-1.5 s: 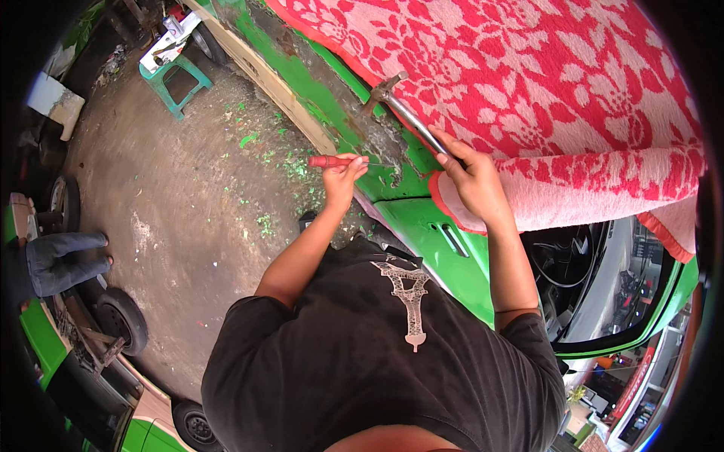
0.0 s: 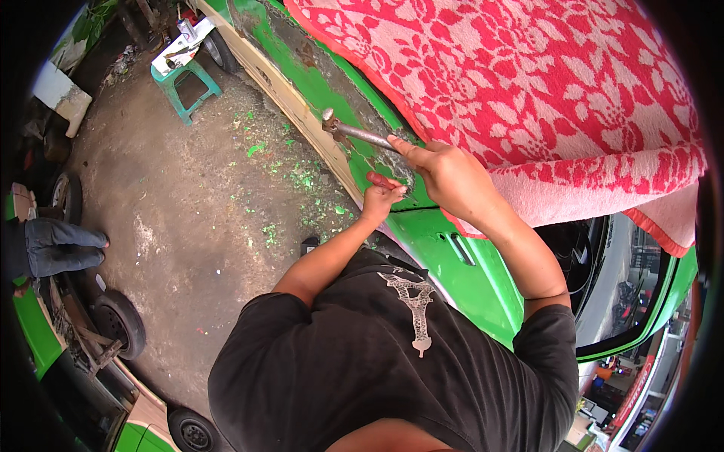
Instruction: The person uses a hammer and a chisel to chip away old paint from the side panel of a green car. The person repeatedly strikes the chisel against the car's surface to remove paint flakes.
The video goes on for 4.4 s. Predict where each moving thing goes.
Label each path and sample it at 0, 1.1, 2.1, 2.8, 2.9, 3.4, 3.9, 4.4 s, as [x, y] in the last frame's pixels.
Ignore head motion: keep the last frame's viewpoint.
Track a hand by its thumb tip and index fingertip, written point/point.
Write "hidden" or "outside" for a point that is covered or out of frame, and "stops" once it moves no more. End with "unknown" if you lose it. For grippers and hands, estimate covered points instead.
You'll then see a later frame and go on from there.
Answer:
metal-handled hammer: [364, 136] [449, 177] [468, 248] [430, 260] [421, 269] [434, 274] [419, 262] [397, 262]
red-handled chisel: [389, 184] [359, 165] [350, 163] [363, 173] [364, 177] [367, 180] [366, 186] [372, 173]
left hand: [401, 185]/[399, 184] [379, 165]/[377, 162] [369, 167]/[371, 165] [375, 183]/[383, 182] [376, 186]/[383, 187] [376, 186]/[382, 187] [374, 193]/[382, 192] [383, 186]/[388, 180]
right hand: [430, 170]/[399, 144] [463, 225]/[466, 203] [461, 273]/[457, 269] [407, 281]/[404, 278] [400, 288]/[397, 286] [410, 294]/[406, 290] [398, 283]/[396, 281] [372, 284]/[372, 282]

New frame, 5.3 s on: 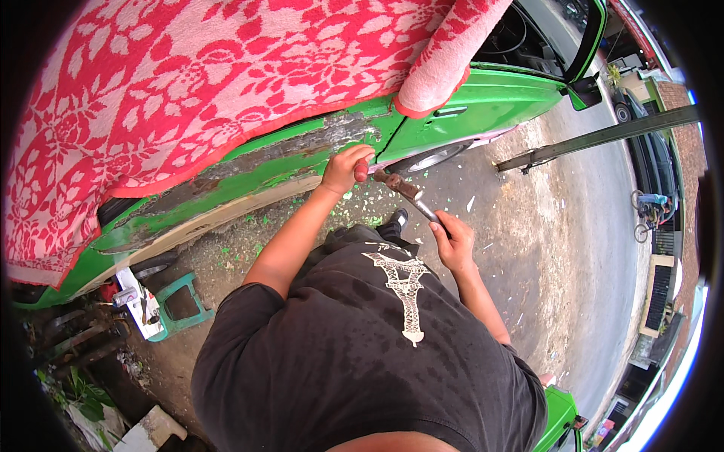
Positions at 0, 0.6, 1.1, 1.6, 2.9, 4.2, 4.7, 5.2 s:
metal-handled hammer: [416, 202] [406, 216] [411, 201] [408, 203] [404, 215] [408, 194] [406, 194] [414, 201]
left hand: [370, 159]/[371, 151] [369, 162]/[370, 153] [366, 160]/[369, 152] [364, 169]/[369, 159] [369, 160]/[370, 151] [360, 160]/[364, 151] [359, 168]/[366, 154] [370, 162]/[372, 151]

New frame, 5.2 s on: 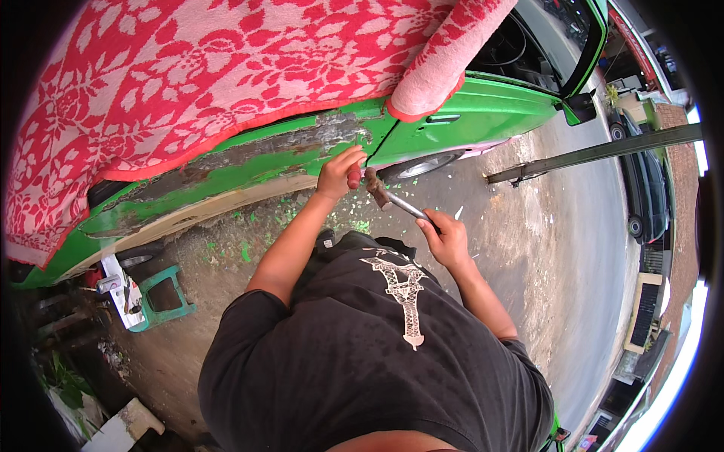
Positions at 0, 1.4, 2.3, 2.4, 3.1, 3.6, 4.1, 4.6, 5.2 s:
metal-handled hammer: [400, 203] [415, 205] [427, 208] [427, 209] [406, 206] [432, 204] [423, 207] stops
left hand: [360, 164]/[363, 153] [366, 162]/[366, 153] [358, 170]/[366, 160] [357, 171]/[366, 160] [349, 175]/[361, 159] [351, 180]/[366, 161] [352, 177]/[366, 159] [352, 183]/[364, 169] [340, 184]/[352, 165]
right hand: [420, 222]/[424, 214] [434, 217]/[436, 209] [443, 223]/[445, 215] [443, 224]/[445, 215] [424, 220]/[425, 213] [442, 221]/[442, 215] [435, 225]/[436, 219] stops

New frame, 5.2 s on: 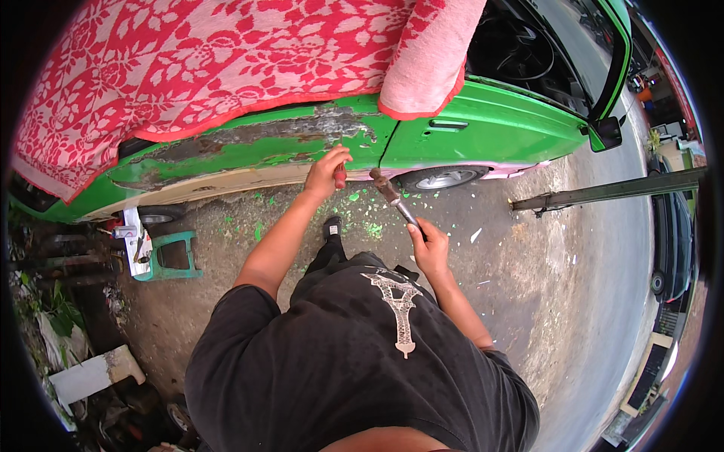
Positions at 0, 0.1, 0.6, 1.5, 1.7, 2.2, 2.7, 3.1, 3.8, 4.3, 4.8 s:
metal-handled hammer: [402, 207] [399, 208] [391, 205] [384, 208] [383, 208] [368, 198] [399, 203] [411, 200] [411, 201] [382, 154] [407, 116]
red-handled chisel: [340, 171] [340, 171] [341, 168] [338, 171] [336, 172] [335, 167] [332, 172] [338, 158] [340, 147] [350, 110] [351, 101]
left hand: [337, 175]/[348, 158] [336, 176]/[348, 158] [336, 174]/[349, 158] [336, 175]/[347, 160] [335, 174]/[345, 160] [336, 165]/[343, 158] [338, 164]/[342, 160] [346, 149]/[350, 146] [344, 143]/[351, 135] [347, 120]/[356, 114] [350, 113]/[351, 112]
right hand: [410, 226]/[414, 221] [408, 227]/[412, 221] [402, 224]/[406, 218] [395, 228]/[398, 221] [395, 226]/[398, 221] [385, 219]/[389, 211] [406, 225]/[410, 220] [417, 223]/[419, 218] [416, 224]/[419, 219] [404, 186]/[406, 175] [413, 154]/[415, 145]

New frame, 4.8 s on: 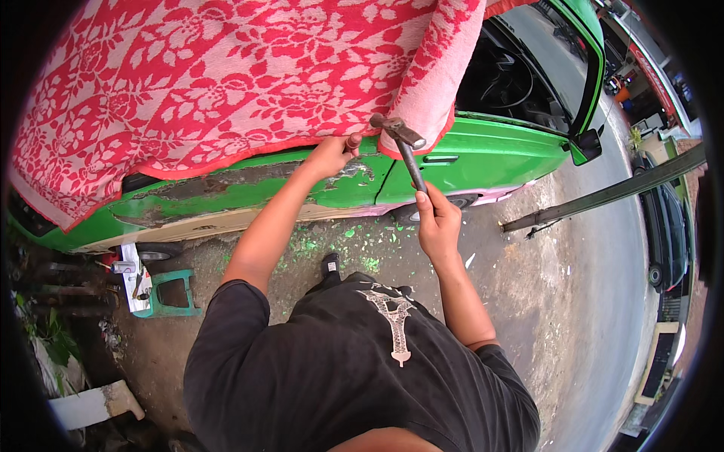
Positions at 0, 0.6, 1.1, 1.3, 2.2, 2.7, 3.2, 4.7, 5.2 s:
metal-handled hammer: [408, 158] [427, 162] [427, 167] [416, 170] [394, 171] [432, 156] [434, 182] [434, 207] [424, 212]
red-handled chisel: [352, 144] [341, 140] [346, 139] [350, 144] [357, 143] [343, 127] [338, 139] [346, 199] [348, 200]
left hand: [351, 155]/[352, 154] [350, 149]/[351, 149] [354, 149]/[354, 149] [356, 152]/[357, 152] [361, 149]/[363, 149] [355, 140]/[353, 139] [351, 149]/[353, 145] [350, 201]/[351, 196] [352, 198]/[355, 194]
right hand: [416, 193]/[416, 184] [431, 198]/[428, 190] [432, 205]/[430, 196] [424, 207]/[426, 194] [414, 202]/[415, 194] [436, 194]/[432, 189] [440, 215]/[434, 212] [437, 236]/[431, 235] [429, 239]/[424, 240]

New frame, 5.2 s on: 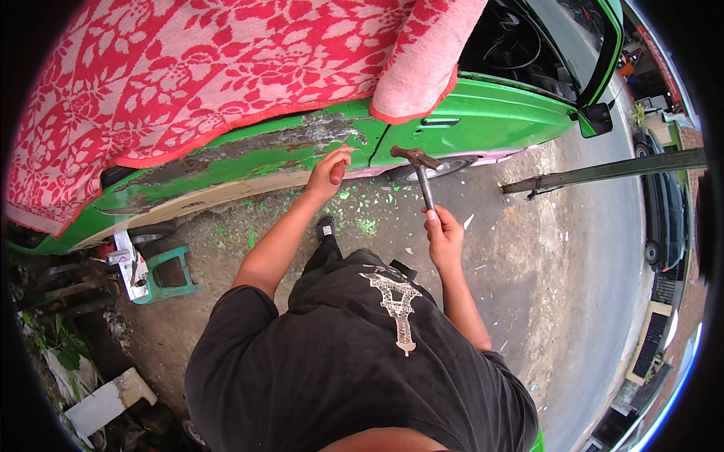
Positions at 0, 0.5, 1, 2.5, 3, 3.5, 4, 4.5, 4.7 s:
metal-handled hammer: [423, 182] [387, 218] [395, 198] [365, 212] [383, 214] [408, 214] [425, 225] [437, 222] [444, 222]
red-handled chisel: [339, 167] [345, 162] [342, 174] [335, 174] [345, 177] [347, 183] [366, 185] [381, 180] [383, 182]
left hand: [344, 165]/[346, 161] [347, 162]/[351, 156] [345, 172]/[347, 168] [343, 171]/[344, 161] [351, 177]/[352, 169] [349, 181]/[351, 176] [365, 182]/[370, 177] [382, 184]/[382, 174] [387, 187]/[381, 177]
right hand: [428, 212]/[423, 212] [396, 222]/[398, 210] [404, 222]/[406, 214] [385, 229]/[390, 218] [405, 225]/[409, 215] [420, 231]/[423, 223] [431, 242]/[434, 236] [442, 245]/[443, 240] [446, 246]/[447, 241]

